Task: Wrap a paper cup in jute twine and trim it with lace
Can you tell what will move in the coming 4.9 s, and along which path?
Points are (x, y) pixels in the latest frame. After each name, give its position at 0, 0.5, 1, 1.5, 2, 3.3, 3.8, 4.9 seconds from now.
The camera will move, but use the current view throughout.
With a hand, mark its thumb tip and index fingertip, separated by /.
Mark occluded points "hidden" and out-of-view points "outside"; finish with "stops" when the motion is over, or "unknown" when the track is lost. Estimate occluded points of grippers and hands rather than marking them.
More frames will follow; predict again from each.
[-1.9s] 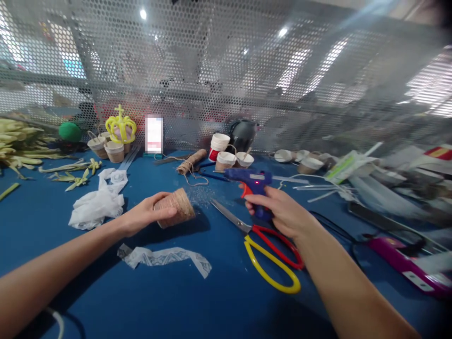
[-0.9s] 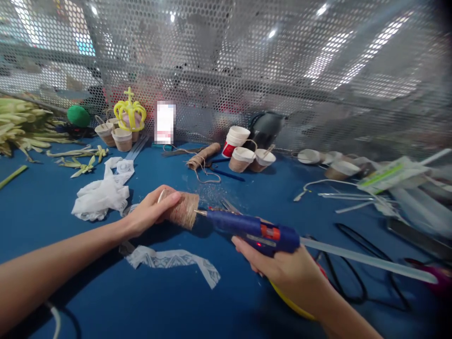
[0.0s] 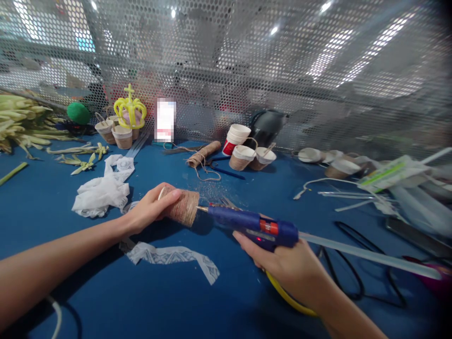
blue hot glue gun: (258, 230) (254, 228) (254, 226) (255, 227) (257, 226) (263, 226) (262, 228) (271, 220)
left hand: (181, 189)/(177, 198) (181, 190)/(178, 198) (181, 191)/(178, 200) (182, 193)/(180, 199) (182, 196)/(182, 198) (182, 199)/(182, 194) (183, 198)/(182, 195) (183, 207)/(181, 194)
right hand: (243, 240)/(229, 241) (232, 238)/(236, 251) (231, 233)/(239, 249) (231, 233)/(244, 250) (233, 232)/(251, 254) (237, 232)/(256, 253) (235, 234)/(256, 255) (241, 229)/(258, 256)

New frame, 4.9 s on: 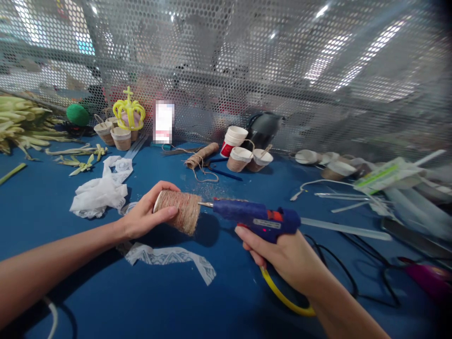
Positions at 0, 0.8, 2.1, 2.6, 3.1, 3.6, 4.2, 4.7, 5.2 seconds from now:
jute-wrapped paper cup: (179, 211) (180, 211) (179, 210) (178, 208) (175, 203) (183, 207) (184, 213) stops
blue hot glue gun: (263, 219) (264, 220) (260, 228) (259, 230) (256, 228) (272, 191) (252, 201) (258, 211) (258, 211)
white lace strip: (170, 254) (170, 254) (170, 254) (170, 254) (170, 254) (170, 254) (184, 255) (194, 259) (195, 263)
left hand: (178, 206)/(177, 194) (178, 208)/(177, 194) (178, 204)/(177, 194) (177, 200)/(177, 194) (172, 189)/(173, 193) (185, 222)/(182, 194) (172, 260)/(164, 251) (184, 259)/(183, 254) (188, 261)/(186, 270)
right hand: (234, 228)/(251, 254) (234, 227)/(251, 253) (230, 235)/(245, 256) (230, 237)/(242, 254) (229, 237)/(236, 250) (257, 188)/(262, 202) (252, 198)/(262, 210) (195, 278)/(200, 264) (198, 285)/(197, 270)

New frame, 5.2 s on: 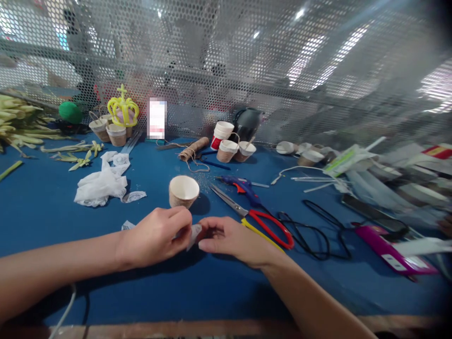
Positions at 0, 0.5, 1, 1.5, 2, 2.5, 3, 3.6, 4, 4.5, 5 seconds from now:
jute-wrapped paper cup: (184, 192) (184, 192) (184, 192) (184, 192) (184, 192) (184, 192) (184, 192) (183, 192) (183, 192) (179, 202) (189, 223)
white lace strip: (194, 234) (201, 229) (198, 261) (180, 219) (179, 204) (178, 202) (176, 200) (176, 198) (175, 197) (176, 197) (184, 203)
left hand: (188, 229)/(187, 236) (186, 228)/(195, 225) (206, 233)/(209, 236) (191, 227)/(177, 229) (177, 203)/(167, 207) (174, 201)/(166, 205) (174, 198)/(167, 198) (173, 195)/(177, 185) (172, 194)/(173, 192) (175, 198)/(170, 198) (182, 207)/(174, 206)
right hand: (197, 246)/(195, 238) (200, 230)/(203, 228) (205, 265)/(206, 265) (201, 222)/(204, 224) (196, 204)/(198, 209) (196, 200)/(201, 205) (196, 199)/(200, 203) (196, 199)/(199, 203) (195, 197)/(198, 202) (195, 199)/(193, 197) (203, 211)/(197, 203)

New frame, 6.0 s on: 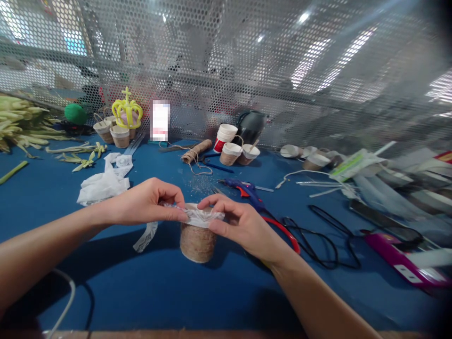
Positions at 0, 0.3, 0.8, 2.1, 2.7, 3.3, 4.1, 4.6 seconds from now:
jute-wrapped paper cup: (198, 236) (198, 240) (201, 245) (198, 245) (193, 232) (194, 232) (187, 229) (182, 230)
white lace strip: (195, 217) (196, 219) (198, 220) (195, 216) (190, 216) (190, 217) (183, 214) (186, 210)
left hand: (189, 217)/(179, 217) (190, 214)/(180, 217) (191, 220)/(187, 221) (188, 213)/(177, 221) (191, 217)/(180, 222) (191, 221)/(183, 223) (177, 220)/(171, 222) (189, 217)/(184, 219)
right hand: (208, 222)/(213, 224) (210, 225)/(215, 227) (214, 227)/(219, 229) (217, 215)/(215, 224) (199, 220)/(204, 221) (194, 217)/(203, 224) (195, 224)/(196, 199) (188, 224)/(191, 203)

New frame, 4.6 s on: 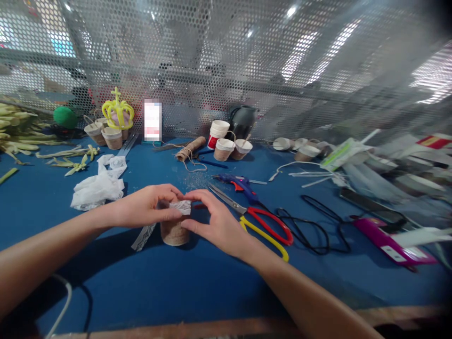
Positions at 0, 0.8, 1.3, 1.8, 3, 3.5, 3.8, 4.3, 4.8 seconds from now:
jute-wrapped paper cup: (176, 227) (182, 217) (182, 218) (178, 215) (186, 219) stops
blue hot glue gun: (240, 185) (240, 185) (240, 185) (240, 185) (238, 182) (248, 188) (243, 206) (238, 206) (240, 206)
white lace strip: (179, 207) (178, 201) (176, 201) (174, 198) (174, 207) (174, 205) stops
left hand: (183, 213)/(179, 216) (187, 209)/(183, 201) (186, 211)/(186, 195) (182, 203)/(183, 191) (182, 210)/(178, 211) stops
right hand: (183, 221)/(185, 200) (192, 214)/(189, 210) (186, 224)/(180, 215) (182, 231)/(179, 219) (241, 191)/(242, 190) (232, 200)/(230, 206) (225, 215)/(241, 232) (221, 216)/(234, 231) (222, 214)/(232, 229)

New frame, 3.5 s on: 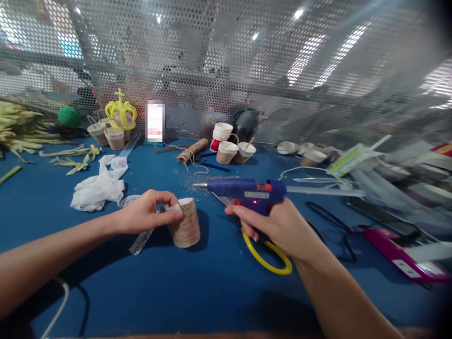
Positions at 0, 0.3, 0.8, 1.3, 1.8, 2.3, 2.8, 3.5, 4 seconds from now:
jute-wrapped paper cup: (184, 223) (184, 223) (183, 222) (183, 223) (184, 222) (183, 222) (183, 222) (184, 222) (189, 231)
blue hot glue gun: (250, 194) (245, 213) (240, 213) (242, 213) (242, 214) (241, 214) (239, 214) (246, 208) (226, 196)
white lace strip: (173, 209) (173, 207) (173, 207) (173, 206) (173, 207) (173, 207) (173, 206) (173, 206) (179, 217)
left hand: (182, 214)/(176, 219) (182, 212)/(176, 218) (183, 212)/(177, 218) (182, 211)/(177, 217) (182, 212)/(176, 217) (182, 212)/(176, 217) (182, 212)/(175, 217) (182, 211)/(176, 216) (186, 223)/(182, 224)
right hand: (232, 206)/(230, 212) (225, 221)/(241, 239) (220, 222)/(234, 238) (222, 220)/(232, 236) (223, 222)/(230, 234) (222, 224)/(230, 238) (221, 223)/(236, 243) (224, 216)/(238, 234) (205, 207)/(199, 205)

